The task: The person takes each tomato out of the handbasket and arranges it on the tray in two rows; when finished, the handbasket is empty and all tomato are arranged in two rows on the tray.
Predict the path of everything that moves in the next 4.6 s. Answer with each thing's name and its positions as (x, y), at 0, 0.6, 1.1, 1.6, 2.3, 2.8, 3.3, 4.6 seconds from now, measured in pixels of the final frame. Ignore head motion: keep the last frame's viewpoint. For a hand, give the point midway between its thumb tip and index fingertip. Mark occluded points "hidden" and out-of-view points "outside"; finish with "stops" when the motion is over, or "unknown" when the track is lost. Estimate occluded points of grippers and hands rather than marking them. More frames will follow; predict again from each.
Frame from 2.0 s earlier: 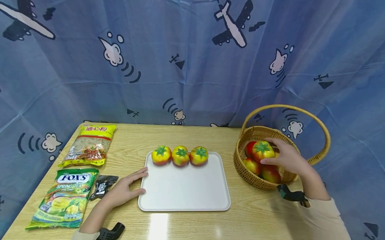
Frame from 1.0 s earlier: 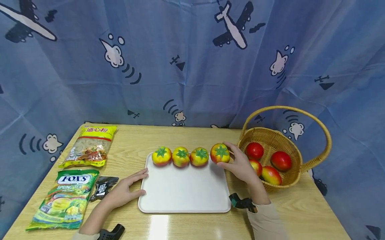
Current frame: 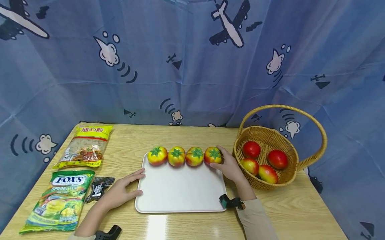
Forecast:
right hand: (220, 154) (220, 154) (221, 150) (230, 146) (256, 136) (255, 139) (251, 145) unknown

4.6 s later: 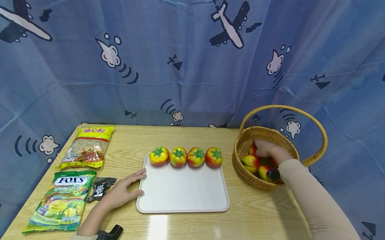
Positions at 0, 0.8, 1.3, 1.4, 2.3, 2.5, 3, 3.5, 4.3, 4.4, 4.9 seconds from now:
yellow-red tomato: hidden (259, 149) (260, 145) (261, 144) (242, 148) (227, 159) (189, 178) (166, 183) (157, 182) stops

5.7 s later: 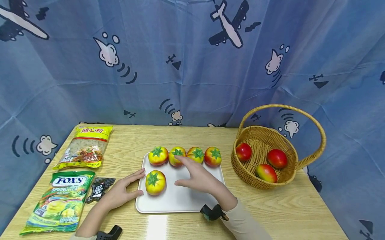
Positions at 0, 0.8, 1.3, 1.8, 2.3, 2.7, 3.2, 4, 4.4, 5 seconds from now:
yellow-red tomato: (243, 152) (243, 152) (243, 152) (244, 152) (245, 151) (246, 149) (247, 144) (235, 147) (216, 157) (194, 172)
right hand: (181, 168) (242, 137) (246, 140) (244, 146) (248, 153) (248, 149) (252, 143) (242, 146) (224, 156) (203, 169)

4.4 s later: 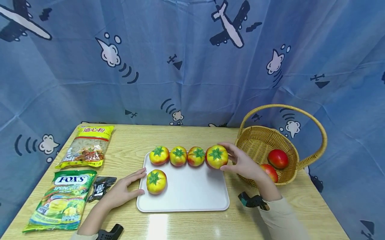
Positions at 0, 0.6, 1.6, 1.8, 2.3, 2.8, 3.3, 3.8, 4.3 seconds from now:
yellow-red tomato: (217, 157) (195, 171) (179, 181) (178, 181) (179, 181) (182, 181) stops
right hand: (225, 155) (203, 169) (187, 178) (186, 178) (187, 178) (188, 178) (190, 178) (211, 170) (245, 149)

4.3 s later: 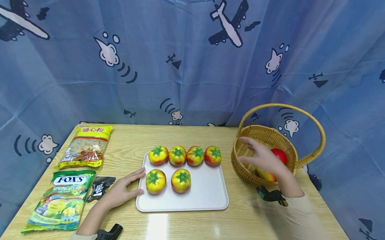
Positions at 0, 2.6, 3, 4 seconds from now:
yellow-red tomato: (278, 157) (276, 155) (271, 150) (250, 145)
right hand: (244, 148) (277, 155) (273, 150) (255, 145)

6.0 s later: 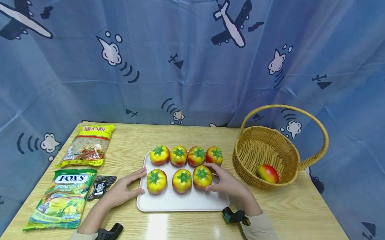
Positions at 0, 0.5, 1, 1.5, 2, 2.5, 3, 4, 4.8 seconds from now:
right hand: (210, 175) (206, 178) (206, 178) (215, 174) (239, 164) (258, 162) (266, 166) (275, 167) (274, 168)

